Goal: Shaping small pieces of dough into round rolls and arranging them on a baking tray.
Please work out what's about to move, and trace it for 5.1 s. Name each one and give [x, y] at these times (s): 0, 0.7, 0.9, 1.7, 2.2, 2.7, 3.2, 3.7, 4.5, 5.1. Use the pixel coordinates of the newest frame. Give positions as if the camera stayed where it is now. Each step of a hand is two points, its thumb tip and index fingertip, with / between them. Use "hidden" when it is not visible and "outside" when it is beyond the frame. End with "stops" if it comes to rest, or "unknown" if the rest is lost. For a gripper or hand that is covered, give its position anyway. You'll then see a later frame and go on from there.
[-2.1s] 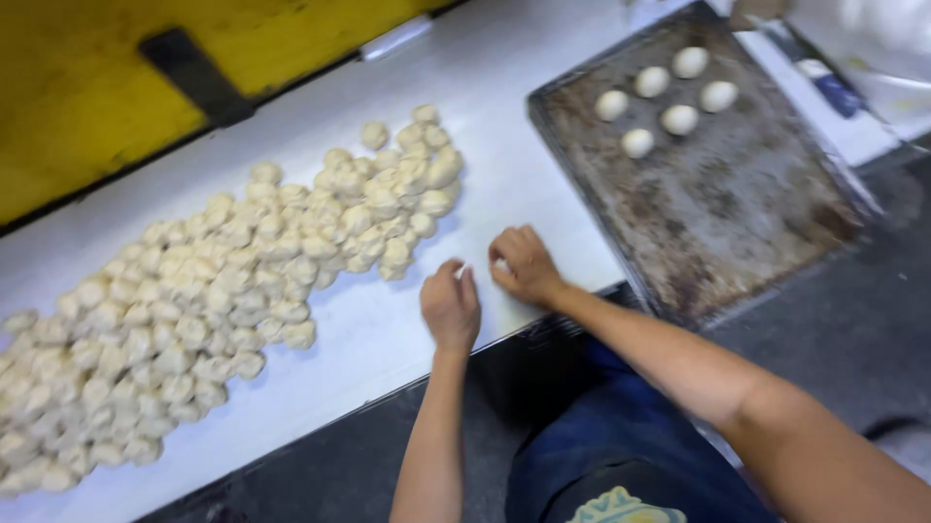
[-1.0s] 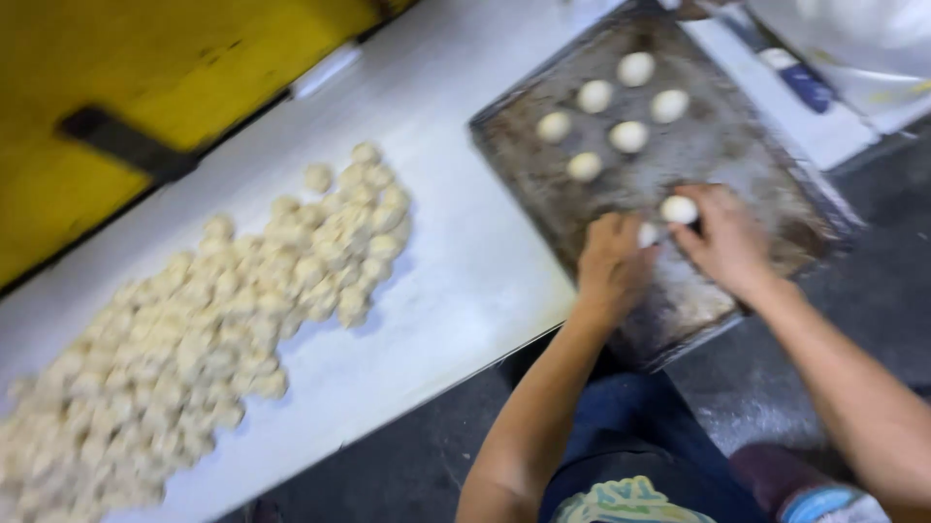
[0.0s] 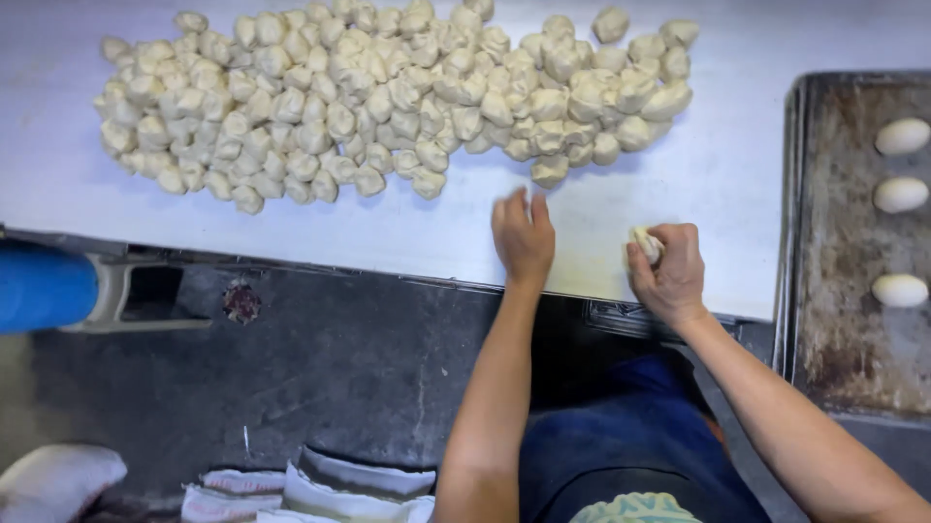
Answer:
small dough ball: [644, 244] hidden hidden hidden hidden hidden hidden hidden hidden [828, 353]
small dough ball: [548, 170] hidden hidden hidden hidden hidden hidden hidden hidden [791, 355]
left hand: [539, 197]/[530, 196] [588, 246]/[584, 240] [559, 260]/[561, 248] [602, 203]/[606, 189] [609, 187]/[610, 179] [612, 192]/[613, 192] [611, 197]/[611, 188] [605, 205]/[601, 193] [621, 198]/[624, 190] [771, 367]/[793, 332]
right hand: [629, 244]/[649, 231] [628, 238]/[650, 250] [668, 268]/[688, 278] [628, 198]/[651, 212] [637, 177]/[661, 197] [626, 180]/[649, 196] [630, 190]/[655, 207] [629, 205]/[659, 218] [632, 202]/[639, 204] [792, 358]/[836, 343]

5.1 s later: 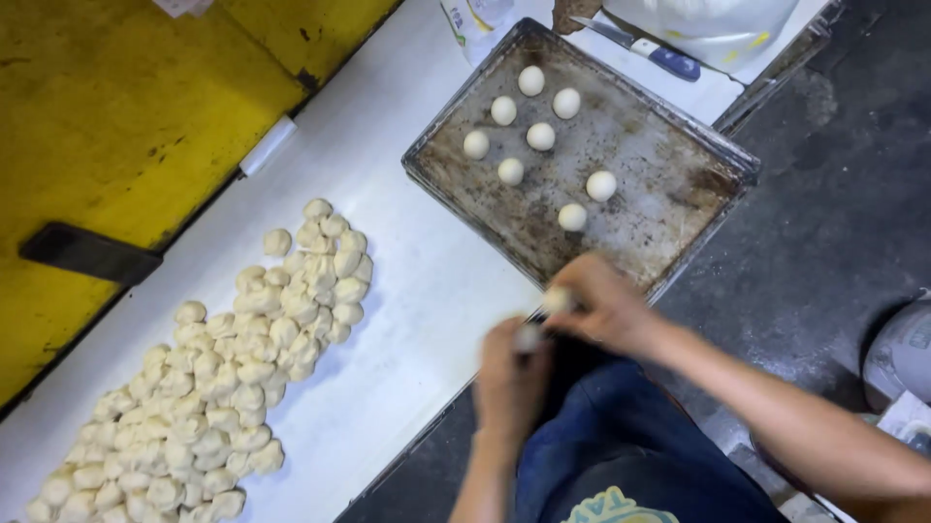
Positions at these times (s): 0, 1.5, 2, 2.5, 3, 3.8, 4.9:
small dough ball: [557, 301] [635, 159] stops
small dough ball: [528, 338] [642, 214] stops
small dough ball: hidden hidden hidden [300, 309] [428, 363] hidden hidden
left hand: [542, 345]/[521, 319] [372, 405]/[358, 398] [363, 404]/[348, 400] [355, 400]/[350, 399] [355, 414]/[346, 403] [387, 394]/[380, 379] [390, 407]/[385, 395]
right hand: [549, 323]/[558, 287] [637, 237]/[648, 187] [329, 298]/[307, 296] [308, 327]/[288, 305] [438, 373]/[418, 359] [448, 326]/[469, 317] [450, 325]/[473, 318]

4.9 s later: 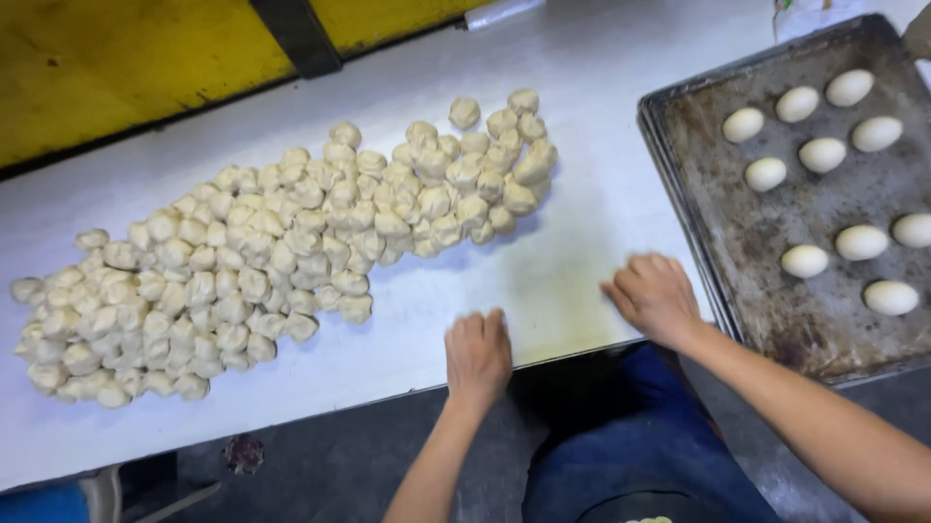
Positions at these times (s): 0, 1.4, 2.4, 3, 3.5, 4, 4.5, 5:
small dough ball: hidden hidden hidden [522, 321] [846, 332] [834, 324] stops
small dough ball: hidden hidden hidden [611, 300] outside outside outside outside
left hand: [501, 326]/[503, 312] [531, 285]/[532, 263] [511, 316]/[512, 307] [531, 344]/[532, 305] [861, 348]/[878, 311] [844, 343]/[861, 302] [848, 340]/[857, 304] [876, 360]/[876, 291]
right hand: [601, 285]/[627, 292] [568, 278]/[595, 281] [604, 305]/[633, 304] [620, 316]/[597, 291] [930, 303]/outside [887, 324]/[898, 288] outside/[929, 493] outside

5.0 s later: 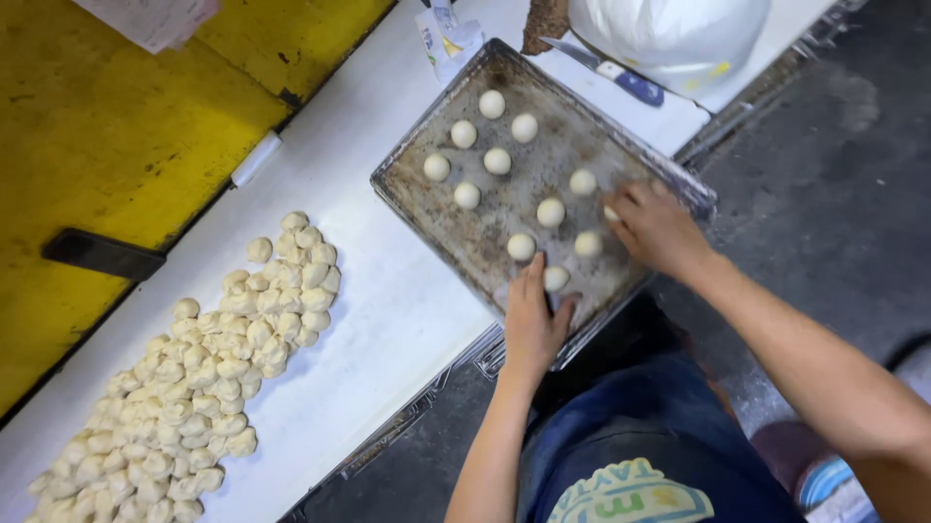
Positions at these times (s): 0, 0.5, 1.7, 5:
small dough ball: [612, 211] [652, 233] [652, 233] hidden
stained metal baking tray: [535, 196] [523, 196] [587, 269] hidden
left hand: [577, 301]/[541, 255] [518, 330]/[511, 328] [654, 418]/[647, 384] unknown
right hand: [614, 226]/[606, 201] [653, 214]/[648, 168] [727, 317]/[701, 316] unknown

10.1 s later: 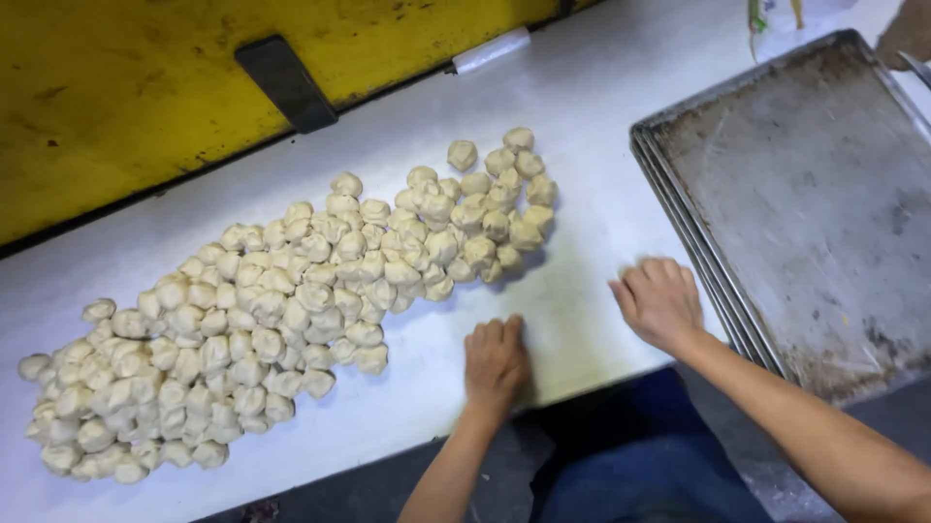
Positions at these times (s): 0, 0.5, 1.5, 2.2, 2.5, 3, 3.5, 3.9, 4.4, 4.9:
small dough ball: hidden hidden hidden hidden hidden hidden [560, 335] [754, 145] stops
small dough ball: hidden hidden hidden hidden hidden hidden [677, 304] [852, 91] [863, 97] [791, 152]
left hand: [514, 341]/[518, 320] [532, 378]/[533, 358] [539, 362]/[542, 350] [558, 277]/[558, 275] [536, 344]/[535, 335] [557, 308]/[558, 299] [570, 348]/[560, 315] [763, 160]/[760, 125] [771, 183]/[745, 125] [549, 342]/[548, 335]
right hand: [611, 284]/[632, 289] [627, 322]/[644, 324] [626, 322]/[653, 327] [579, 254]/[609, 262] [623, 305]/[651, 309] [601, 289]/[621, 293] [644, 321]/[624, 292] [784, 135]/[803, 96] [791, 149]/[825, 109] [508, 261]/[521, 231]

